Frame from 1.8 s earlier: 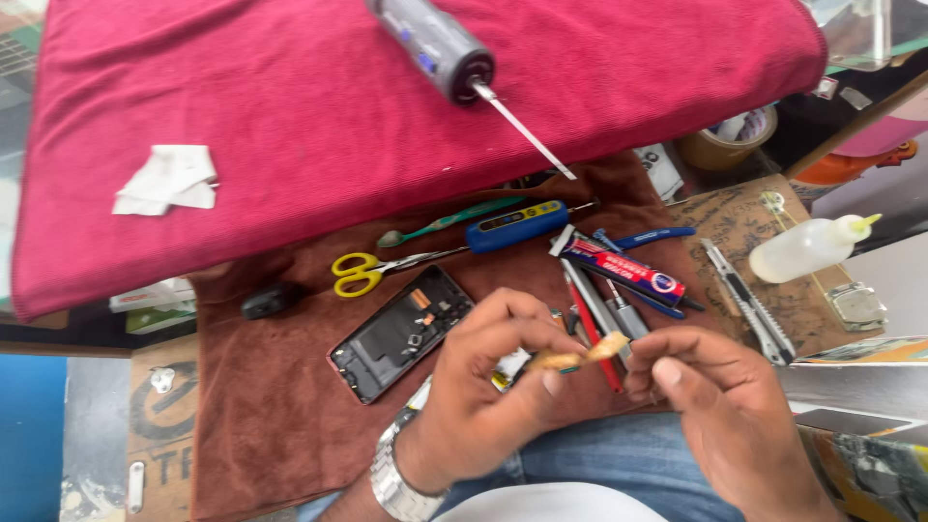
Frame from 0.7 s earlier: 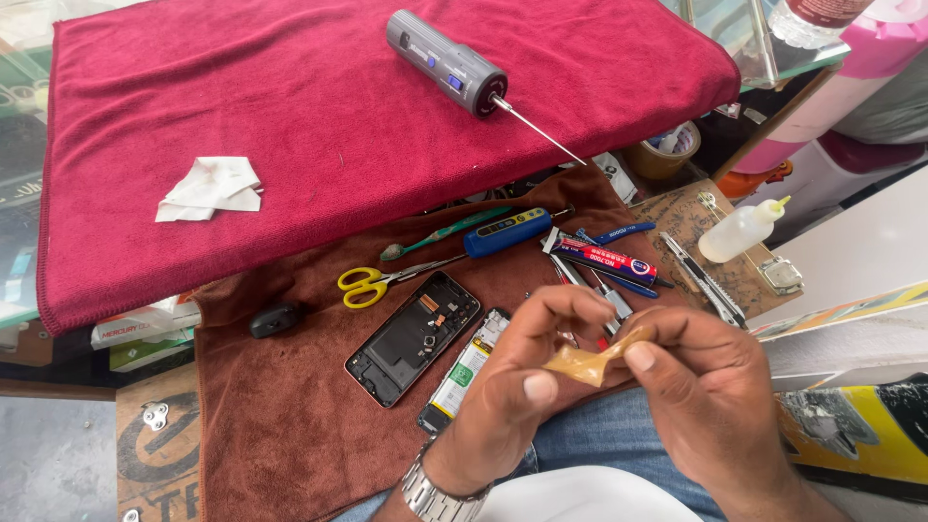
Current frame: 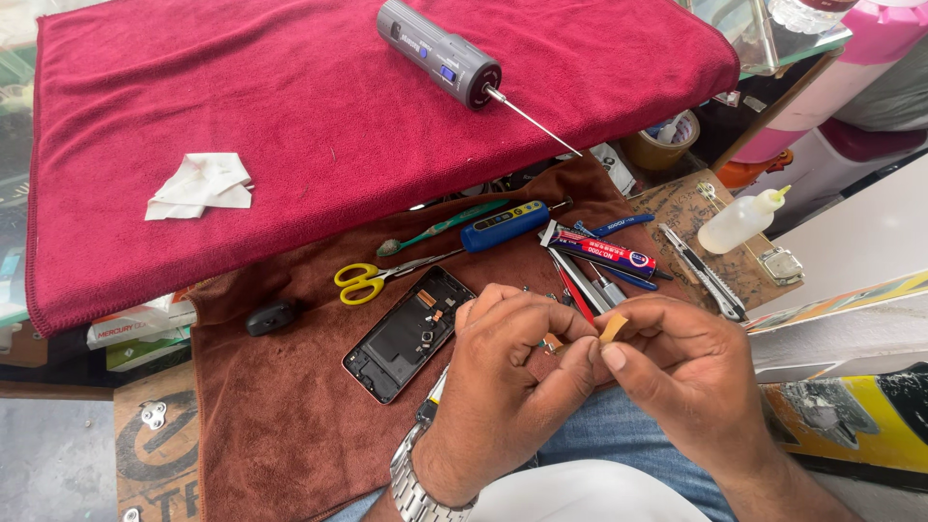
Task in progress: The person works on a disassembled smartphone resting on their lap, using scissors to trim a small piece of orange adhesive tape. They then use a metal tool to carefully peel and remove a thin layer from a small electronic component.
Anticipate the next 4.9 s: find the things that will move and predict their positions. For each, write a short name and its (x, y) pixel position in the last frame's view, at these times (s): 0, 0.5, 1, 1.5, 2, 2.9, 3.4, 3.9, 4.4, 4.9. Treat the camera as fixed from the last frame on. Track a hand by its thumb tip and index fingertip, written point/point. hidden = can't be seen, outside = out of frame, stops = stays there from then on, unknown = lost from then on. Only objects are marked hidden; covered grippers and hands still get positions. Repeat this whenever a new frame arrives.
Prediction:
orange adhesive tape strip: (612, 328) (594, 362) (604, 331) (588, 340) (579, 333) (585, 339) (582, 341) (582, 344) (569, 315) (358, 213)
left hand: (591, 356)/(586, 343) (583, 330)/(594, 343) (597, 358)/(581, 344) (587, 367)/(571, 357) (573, 368)/(560, 353) (576, 360)/(566, 351) (555, 324)/(568, 317) (576, 329)/(574, 344) (561, 315)/(567, 307) (353, 220)/(344, 196)
right hand: (618, 352)/(603, 331) (621, 343)/(605, 337) (609, 352)/(612, 348) (605, 361)/(598, 344) (599, 346)/(583, 340) (597, 353)/(588, 342) (614, 333)/(598, 327) (604, 343)/(582, 333) (620, 314)/(600, 313) (438, 278)/(426, 258)

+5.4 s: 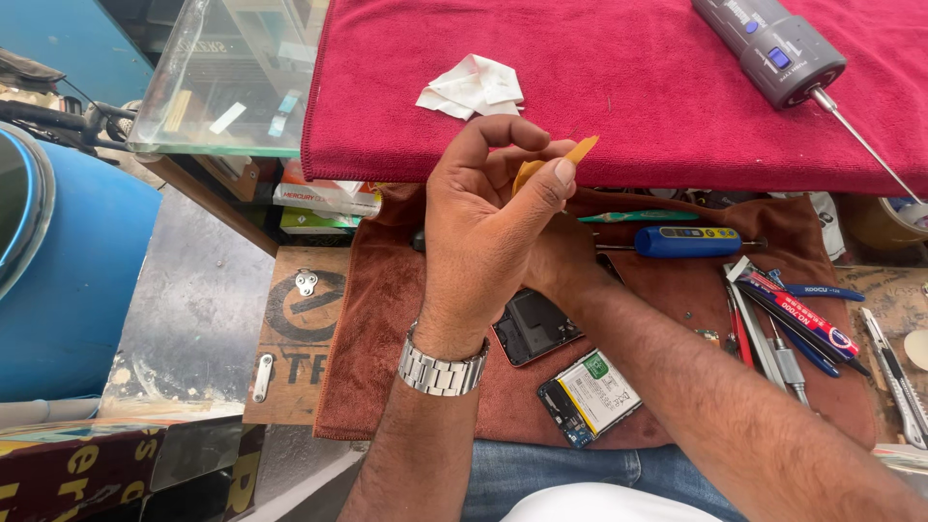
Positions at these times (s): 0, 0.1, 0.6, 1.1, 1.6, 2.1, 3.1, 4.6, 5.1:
orange adhesive tape strip: (563, 160) (557, 155) (529, 159) (632, 235) (719, 327) (742, 356) (729, 358) (662, 266) (741, 346)
yellow-handled scissors: (681, 265) (696, 271) (753, 296) (826, 411) (860, 465) (837, 470) (834, 467) (763, 473) outside
left hand: (566, 164)/(548, 133) (558, 165)/(556, 139) (553, 162)/(554, 135) (648, 246)/(635, 200) (733, 339)/(723, 267) (763, 373)/(755, 303) (745, 374)/(745, 316) (637, 237)/(768, 284) (743, 333)/(790, 359)
right hand: (483, 223)/(505, 187) (484, 220)/(503, 190) (767, 349)/(779, 334) (772, 448)/(724, 366) (753, 482)/(777, 392) (732, 495)/(757, 394) (730, 492)/(747, 398) (699, 503)/(680, 409) outside/(766, 481)

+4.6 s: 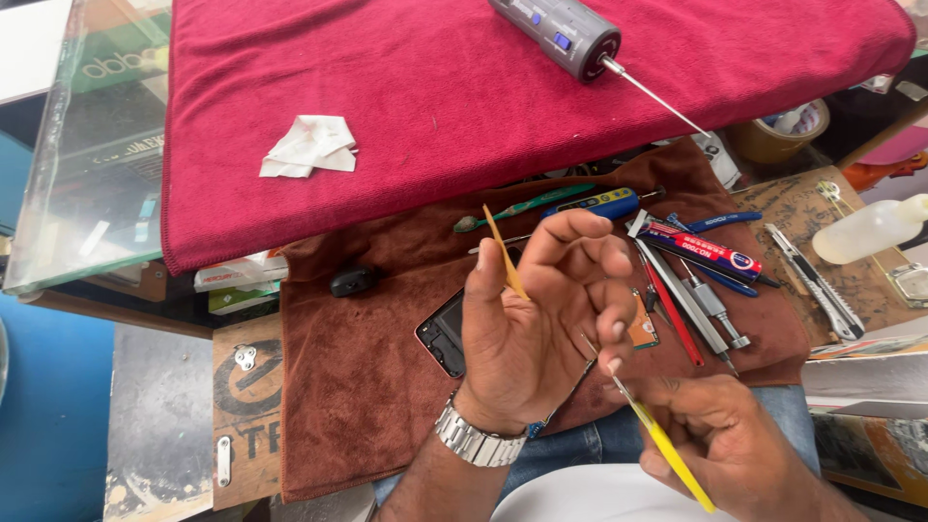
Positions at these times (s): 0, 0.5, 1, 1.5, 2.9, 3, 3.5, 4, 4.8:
orange adhesive tape strip: (506, 258) (571, 312) (600, 336) (605, 335) (611, 311) (611, 309) (607, 308) (600, 303) (571, 310)
yellow-handled scissors: (645, 421) (739, 400) (786, 411) (754, 412) (708, 389) (709, 390) (700, 391) (691, 387) (669, 384)
left hand: (479, 238)/(596, 251) (552, 302)/(628, 312) (584, 316)/(701, 335) (590, 313)/(710, 340) (643, 322)/(648, 315) (639, 319)/(647, 312) (637, 317)/(638, 315) (631, 313)/(629, 315) (589, 324)/(585, 323)
right hand: (645, 464)/(613, 379) (810, 434)/(688, 427) (868, 425)/(776, 474) (825, 412)/(722, 462) (699, 433)/(693, 345) (697, 430)/(690, 343) (690, 429)/(684, 344) (683, 427)/(676, 349) (676, 414)/(661, 350)

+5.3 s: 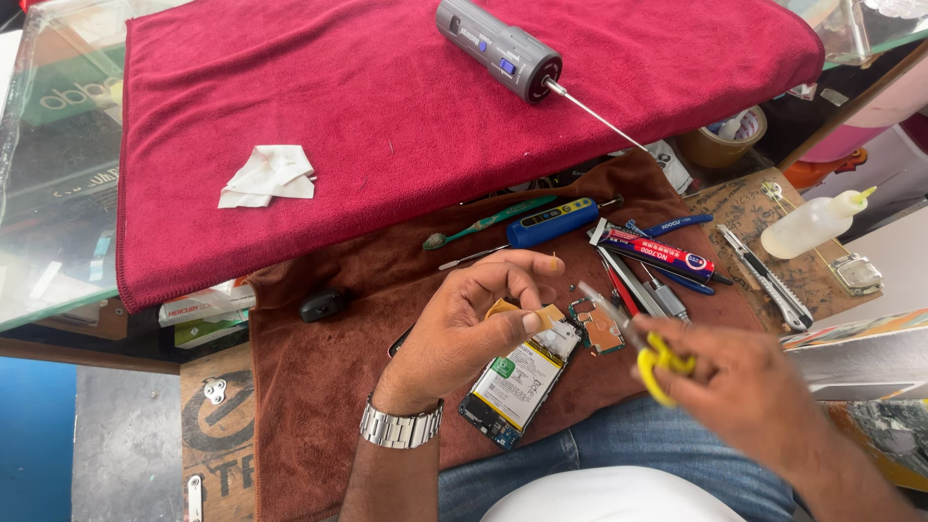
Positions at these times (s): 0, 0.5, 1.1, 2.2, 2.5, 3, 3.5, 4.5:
orange adhesive tape strip: (522, 313) (549, 312) (591, 341) (571, 324) (441, 322) (481, 313) (492, 312) (507, 299)
yellow-handled scissors: (645, 351) (685, 313) (676, 309) stops
small cut piece of orange tape: hidden hidden hidden hidden hidden (558, 398) (558, 409) (604, 344)
left hand: (536, 324)/(531, 321) (559, 321)/(548, 324) (597, 342)/(586, 350) (596, 328)/(587, 325) (446, 329)/(418, 294) (505, 327)/(473, 285) (520, 327)/(492, 297) (495, 328)/(495, 303)
right hand: (645, 377)/(642, 324) (696, 334)/(703, 329) (658, 351)/(634, 336) (654, 330)/(640, 319) (613, 312)/(610, 291) (565, 393)/(526, 343) (566, 409)/(530, 337) (606, 346)/(529, 313)

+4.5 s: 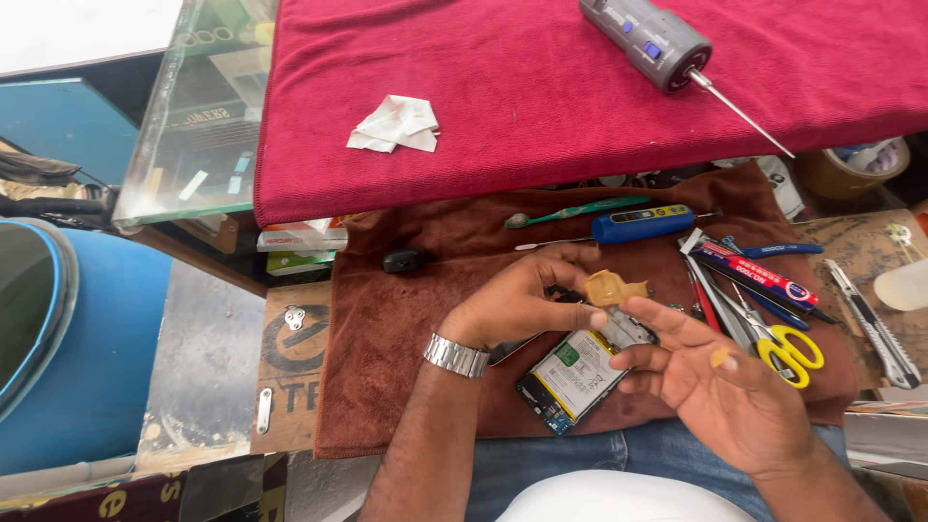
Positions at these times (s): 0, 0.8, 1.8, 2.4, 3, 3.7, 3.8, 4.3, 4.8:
small cut piece of orange tape: (718, 357) (723, 350) hidden hidden (867, 434) (877, 460) (879, 459) hidden hidden
tiny electronic component: (653, 293) (653, 293) (653, 293) (684, 314) (733, 348) (732, 366) (739, 367) hidden hidden
left hand: (593, 315)/(595, 290) (433, 206)/(423, 179) (461, 226)/(458, 222) (519, 245)/(495, 226) (706, 309)/(710, 281) (710, 302)/(708, 279) (654, 244)/(658, 241) (222, 229)/(233, 217) (206, 222)/(219, 205)
right hand: (727, 358)/(632, 308) (733, 355)/(663, 328) (727, 328)/(717, 304) (677, 345)/(661, 301) (900, 436)/(765, 361) (918, 468)/(780, 377) (925, 471)/(782, 382) (741, 309)/(697, 288) (711, 301)/(682, 292)

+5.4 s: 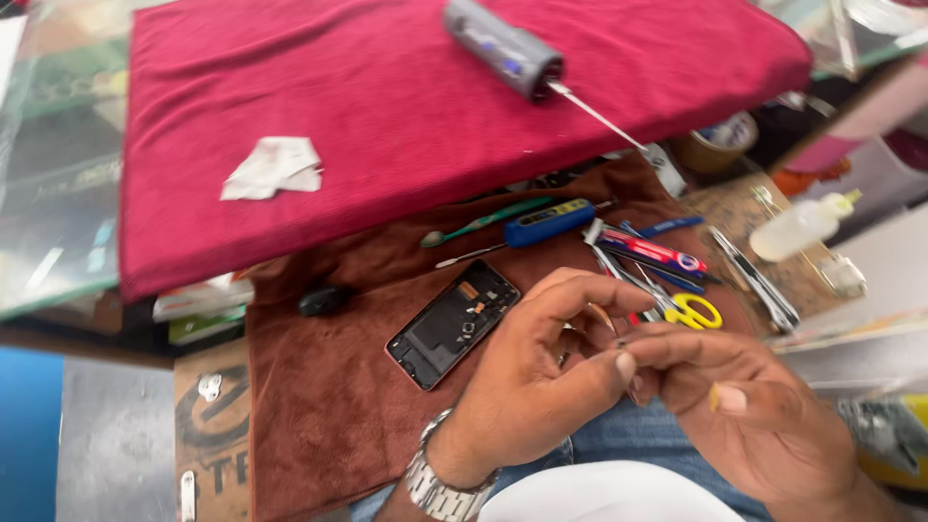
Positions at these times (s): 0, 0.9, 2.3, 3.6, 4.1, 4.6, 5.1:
small cut piece of orange tape: (715, 397) (902, 419) (841, 438) (833, 446) (854, 414) (895, 412) (891, 422)
tiny electronic component: (621, 344) (890, 409) (846, 438) (847, 447) (876, 396) (861, 400) (892, 423)
left hand: (622, 364)/(637, 309) (872, 425)/(874, 390) (862, 468)/(851, 429) (857, 452)/(825, 442) (876, 442)/(872, 401) (846, 410)/(843, 390) (881, 439)/(876, 420)
right hand: (741, 396)/(639, 354) outside/(892, 415) (872, 449)/(843, 448) (877, 463)/(839, 444) (903, 426)/(846, 412) (923, 429)/(888, 413) (920, 434)/outside

